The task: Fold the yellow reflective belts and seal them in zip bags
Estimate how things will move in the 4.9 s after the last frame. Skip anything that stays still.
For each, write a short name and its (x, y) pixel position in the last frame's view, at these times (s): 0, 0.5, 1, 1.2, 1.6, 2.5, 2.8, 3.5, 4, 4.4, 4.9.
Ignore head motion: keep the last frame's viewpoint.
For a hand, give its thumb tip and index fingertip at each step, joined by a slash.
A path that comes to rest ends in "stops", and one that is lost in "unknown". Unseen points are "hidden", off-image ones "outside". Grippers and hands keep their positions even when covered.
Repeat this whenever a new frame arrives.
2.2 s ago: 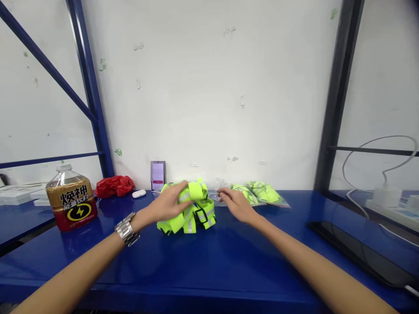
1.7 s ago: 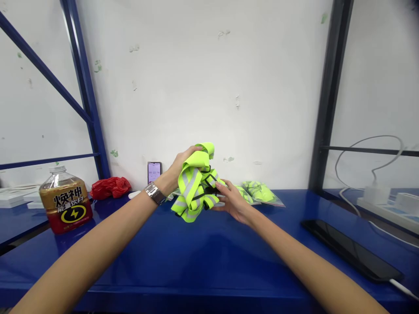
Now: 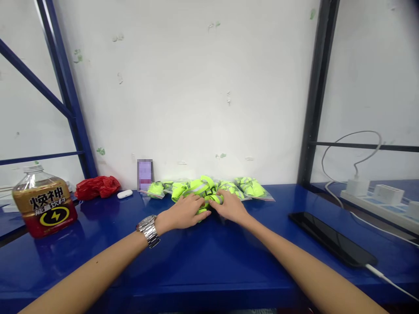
yellow reflective belt with black buckle: (198, 194) (191, 199) (198, 193) (200, 192) (201, 198) (200, 196) (201, 200) (200, 202) (200, 205) (200, 201) (199, 199)
left hand: (210, 212)/(204, 211) (204, 223)/(204, 215) (203, 213)/(200, 210) (197, 211)/(195, 209) (199, 221)/(188, 217) (200, 217)/(197, 211) (197, 217)/(196, 209) (199, 228)/(196, 212) (194, 226)/(195, 206) (194, 220)/(195, 201) (190, 206)/(189, 193)
right hand: (210, 201)/(216, 198) (214, 209)/(206, 194) (225, 192)/(218, 189) (226, 195)/(221, 198) (224, 203)/(225, 210) (208, 210)/(201, 208) (206, 225)/(206, 207) (208, 227)/(208, 214) (213, 228)/(206, 208) (216, 214)/(213, 203) (221, 200)/(221, 194)

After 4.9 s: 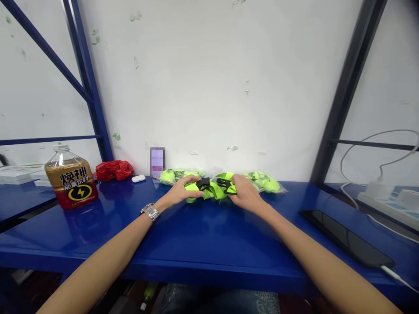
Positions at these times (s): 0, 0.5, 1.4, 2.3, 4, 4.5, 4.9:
left hand: (203, 194)/(201, 181) (205, 201)/(204, 184) (223, 200)/(222, 205) (206, 172)/(202, 170) (225, 210)/(220, 208) (214, 208)/(216, 209) (220, 209)/(217, 205)
right hand: (232, 190)/(232, 185) (232, 194)/(229, 187) (229, 190)/(229, 187) (207, 204)/(203, 201) (220, 193)/(217, 204) (211, 212)/(211, 198) (215, 223)/(211, 192)

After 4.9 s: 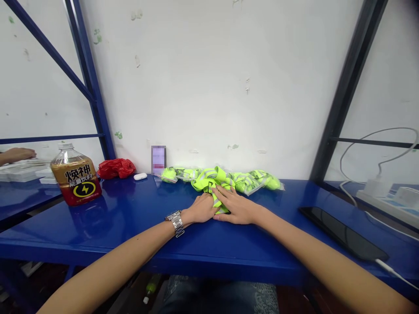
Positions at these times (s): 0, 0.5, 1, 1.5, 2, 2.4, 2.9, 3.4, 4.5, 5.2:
yellow reflective belt with black buckle: (215, 187) (215, 185) (214, 185) (208, 189) (209, 187) (207, 186) (208, 186) (211, 188) (209, 197) (212, 197)
left hand: (220, 206)/(217, 202) (223, 204)/(218, 199) (215, 200)/(218, 200) (216, 202)/(207, 205) (219, 206)/(216, 200) (217, 212)/(216, 201) (218, 206)/(217, 201) (215, 202)/(213, 194) (204, 200)/(204, 201) (206, 194)/(205, 195)
right hand: (216, 219)/(211, 189) (220, 209)/(214, 193) (219, 197)/(218, 199) (218, 195)/(220, 199) (218, 196)/(219, 203) (216, 214)/(213, 194) (225, 203)/(222, 202) (222, 195)/(223, 199) (217, 207)/(219, 200) (216, 196)/(221, 196)

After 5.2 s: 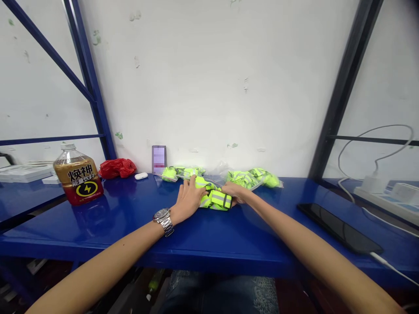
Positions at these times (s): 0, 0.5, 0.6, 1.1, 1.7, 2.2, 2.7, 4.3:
left hand: (207, 192)/(205, 193) (223, 217)/(221, 191) (220, 213)/(220, 190) (210, 206)/(213, 193) (209, 203)/(215, 193) (208, 199)/(216, 194) (220, 184)/(213, 188) (214, 184)/(212, 188)
right hand: (216, 194)/(221, 194) (214, 187)/(221, 196) (217, 184)/(223, 194) (215, 209)/(210, 192) (217, 203)/(214, 194) (217, 203)/(215, 196) (217, 192)/(218, 192) (210, 210)/(213, 193)

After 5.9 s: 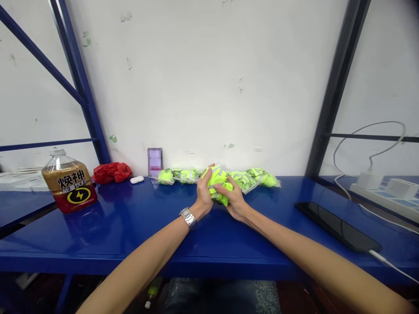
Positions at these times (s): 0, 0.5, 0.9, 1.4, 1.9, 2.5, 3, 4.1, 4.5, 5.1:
yellow reflective belt with black buckle: (219, 186) (221, 185) (221, 186) (223, 189) (226, 185) (224, 188) (218, 184) (223, 191) (225, 190) (231, 193)
left hand: (211, 169)/(215, 165) (208, 171)/(212, 163) (206, 168)/(212, 162) (214, 176)/(217, 165) (222, 176)/(228, 180) (230, 189)/(230, 181) (225, 180)/(222, 175) unknown
right hand: (216, 186)/(220, 179) (217, 189)/(223, 177) (219, 189)/(222, 179) (221, 192)/(223, 179) (222, 192)/(229, 179) (228, 191)/(228, 178) (218, 202)/(221, 172) (223, 194)/(219, 181) (221, 192)/(221, 181) (222, 193)/(227, 184)

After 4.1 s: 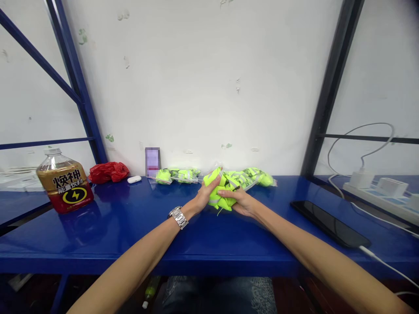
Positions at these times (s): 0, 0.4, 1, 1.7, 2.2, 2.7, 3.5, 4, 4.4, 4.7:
yellow reflective belt with black buckle: (221, 190) (223, 189) (228, 193) (226, 191) (228, 193) (230, 187) (234, 183) (236, 184) (233, 181) (228, 188)
clear plastic zip bag: hidden hidden (211, 172) (211, 172) (211, 172) (214, 176) (212, 177) (208, 181) (203, 182) (199, 175)
right hand: (220, 193)/(216, 181) (219, 191)/(219, 180) (220, 192)/(224, 184) (217, 192)/(220, 185) (219, 193)/(220, 184) (226, 185)/(231, 178) (231, 179)/(235, 175) (232, 182)/(238, 177) (232, 179)/(234, 175) (225, 187)/(229, 181)

